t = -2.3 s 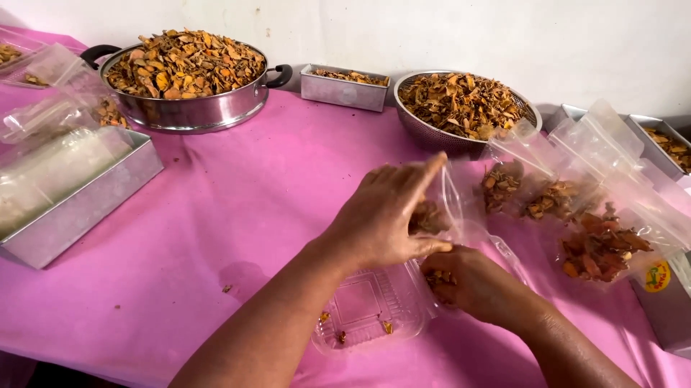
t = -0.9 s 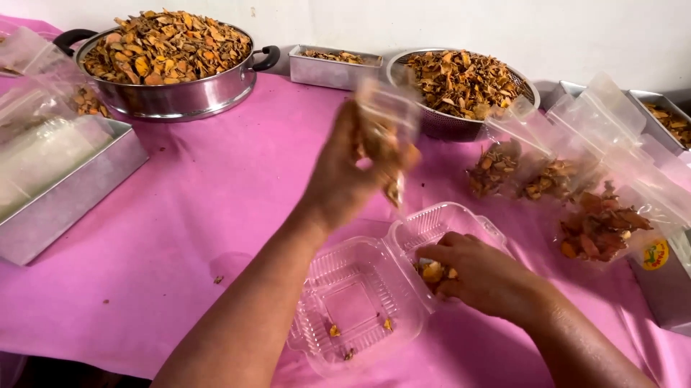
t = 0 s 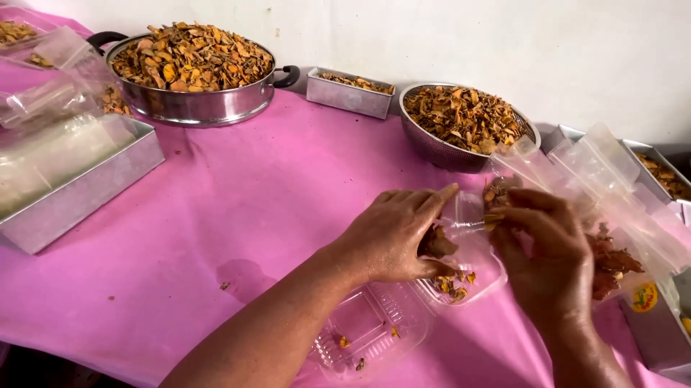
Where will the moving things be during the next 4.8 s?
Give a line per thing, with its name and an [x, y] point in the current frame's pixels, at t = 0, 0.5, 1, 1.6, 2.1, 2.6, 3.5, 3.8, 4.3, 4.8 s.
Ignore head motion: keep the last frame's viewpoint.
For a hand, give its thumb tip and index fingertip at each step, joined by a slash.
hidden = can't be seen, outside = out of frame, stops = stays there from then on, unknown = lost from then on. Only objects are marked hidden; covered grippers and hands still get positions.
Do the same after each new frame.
clear zip bag of dried slices: [448, 228] [459, 228] [388, 138] [408, 147] [425, 174] [438, 190] [450, 219] [457, 217] [431, 173] [440, 184]
small clear clamshell container: [412, 296] [412, 296] [400, 289] [413, 252] [414, 262] stops
left hand: [452, 285]/[456, 183] [465, 279]/[462, 186] [407, 159]/[400, 113] [435, 190]/[388, 101] [443, 219]/[413, 126] [450, 239]/[430, 142] [452, 271]/[448, 180] [460, 268]/[453, 173] [447, 201]/[427, 137] [457, 218]/[435, 142]
right hand: [496, 228]/[498, 214] [494, 221]/[490, 211] [464, 340]/[437, 295] [461, 274]/[454, 257] [429, 302]/[413, 276] [424, 291]/[414, 288] [479, 231]/[483, 205] [520, 211]/[512, 196] [441, 288]/[432, 281] [449, 258]/[443, 249]

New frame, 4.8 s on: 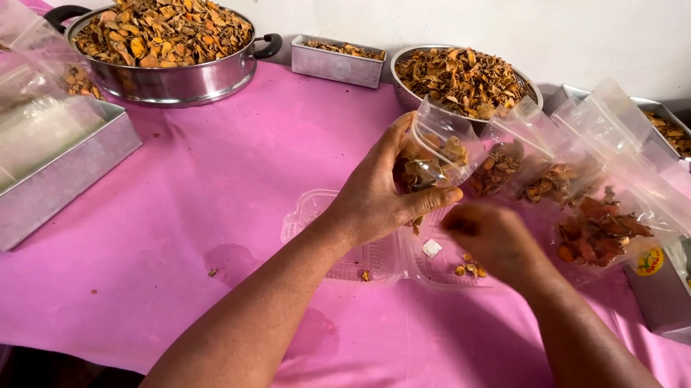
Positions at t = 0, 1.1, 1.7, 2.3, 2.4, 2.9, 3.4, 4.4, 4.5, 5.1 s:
clear zip bag of dried slices: [434, 156] [442, 157] [437, 154] [458, 186] [459, 189] [446, 168] [442, 159] [462, 185] [453, 181] [409, 128]
left hand: [453, 194]/[428, 109] [459, 204]/[428, 105] [455, 197]/[414, 108] [465, 242]/[443, 137] [464, 245]/[445, 144] [460, 216]/[428, 120] [460, 205]/[422, 112] [475, 241]/[444, 135] [474, 231]/[441, 129] [438, 168]/[375, 80]
right hand: [448, 235]/[440, 226] [488, 243]/[473, 223] [483, 278]/[469, 283] [524, 177]/[542, 178] [493, 189]/[501, 188] [501, 293]/[493, 268] [496, 282]/[479, 287] [495, 223]/[502, 176] [526, 193]/[534, 176] [379, 255]/[382, 267]

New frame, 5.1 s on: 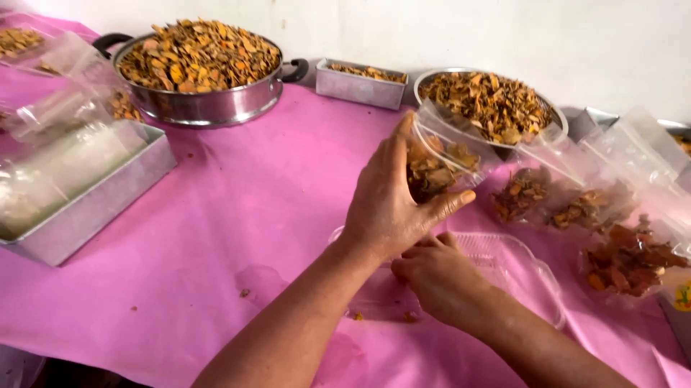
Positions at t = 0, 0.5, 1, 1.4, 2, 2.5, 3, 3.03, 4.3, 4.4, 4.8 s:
clear zip bag of dried slices: [443, 160] [449, 161] [458, 178] [502, 152] [487, 184] [479, 205] [480, 214] [480, 218] [469, 216] [472, 220] [466, 213]
left hand: [471, 198]/[410, 113] [473, 201]/[418, 116] [486, 232]/[439, 135] [488, 232]/[442, 137] [486, 256]/[441, 148] [471, 256]/[449, 157] [485, 275]/[464, 162] [488, 276]/[464, 159] [455, 187]/[456, 184] [463, 194]/[462, 198] [462, 197]/[461, 195]
right hand: [404, 277]/[406, 289] [550, 158]/[556, 147] [471, 209]/[476, 189] [553, 117]/[559, 104] [531, 169]/[524, 180] [500, 231]/[505, 237] [510, 231]/[493, 242] [511, 230]/[497, 240] [489, 207]/[487, 176] [480, 205]/[487, 206] [488, 195]/[492, 192]

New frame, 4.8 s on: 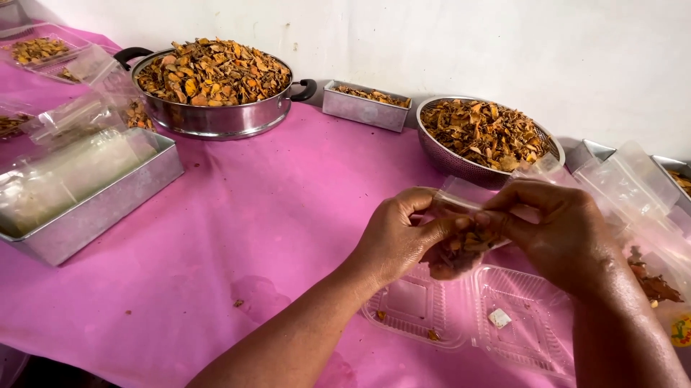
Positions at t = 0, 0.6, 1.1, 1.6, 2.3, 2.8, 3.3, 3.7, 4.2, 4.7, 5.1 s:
clear zip bag of dried slices: [462, 235] [460, 235] [457, 231] [449, 246] [443, 226] [441, 214] [450, 181] [440, 212] [450, 201] [434, 217] [462, 203]
left hand: [458, 220]/[457, 218] [461, 216]/[464, 216] [461, 219]/[467, 216] [455, 211]/[457, 208] [441, 195]/[438, 199] [414, 172]/[424, 177] [393, 152]/[423, 157] [405, 162]/[425, 175] [417, 171]/[427, 160] [420, 175]/[423, 165] [435, 191]/[444, 183]
right hand: [484, 219]/[488, 216] [474, 229]/[473, 225] [476, 231]/[478, 230] [490, 226]/[494, 229] [497, 216]/[492, 207] [493, 211]/[484, 207] [486, 200]/[479, 193] [483, 208]/[486, 202] [482, 203]/[485, 196] [490, 204]/[489, 188] [517, 179]/[522, 172]

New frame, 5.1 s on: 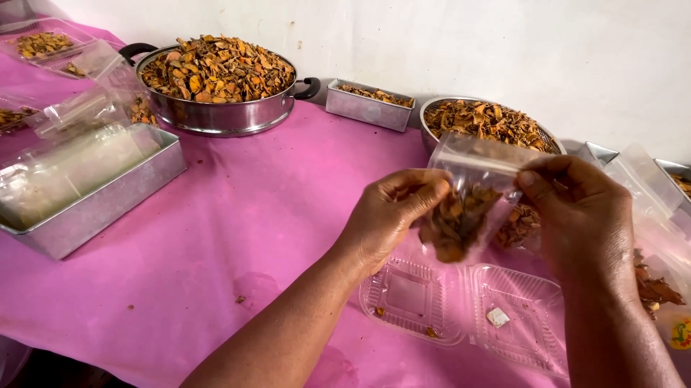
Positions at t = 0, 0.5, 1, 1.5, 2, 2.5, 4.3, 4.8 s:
clear zip bag of dried slices: [464, 203] [438, 203] [399, 181] [401, 173] [403, 180] [445, 187] [527, 231] [527, 231]
small clear clamshell container: [470, 303] [470, 303] [470, 303] [470, 303] [470, 303] [470, 303] [476, 293] [363, 251]
left hand: [437, 190]/[447, 182] [439, 195]/[463, 192] [397, 157]/[417, 186] [418, 175]/[426, 161] [435, 180]/[419, 161] [488, 252]/[400, 160] [480, 352]/[485, 353] [388, 283]/[374, 250]
right hand: [520, 179]/[524, 173] [476, 241]/[518, 139] [444, 226]/[431, 178] [433, 221]/[440, 179] [436, 226]/[431, 190] [515, 223]/[478, 178] unknown

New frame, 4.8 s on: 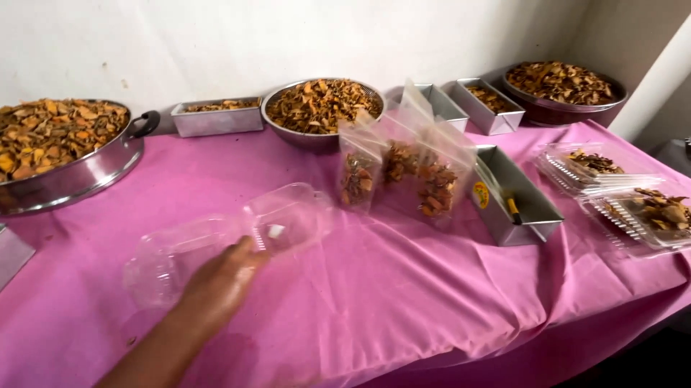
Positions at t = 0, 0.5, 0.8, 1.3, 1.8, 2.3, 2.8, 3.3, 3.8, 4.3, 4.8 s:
small clear clamshell container: [235, 242] [164, 206] [149, 200] stops
yellow-handled brush: [510, 205] [510, 205] [510, 205] [514, 209] [598, 221] [689, 235] outside outside outside [633, 233] [530, 286]
large clear clamshell tray of dried slices: [621, 185] [621, 185] [621, 185] [621, 185] [621, 185] [635, 179] [632, 179] [634, 164] [634, 144] [518, 198] [403, 252]
left hand: [265, 257]/[252, 238] [181, 217]/[190, 208] [150, 226]/[164, 201] [237, 241]/[236, 186] [261, 244]/[265, 201] [258, 244]/[255, 204] [264, 250]/[264, 210] [262, 250]/[263, 213] [263, 247]/[263, 210] [252, 237]/[247, 196] [196, 211]/[177, 171]

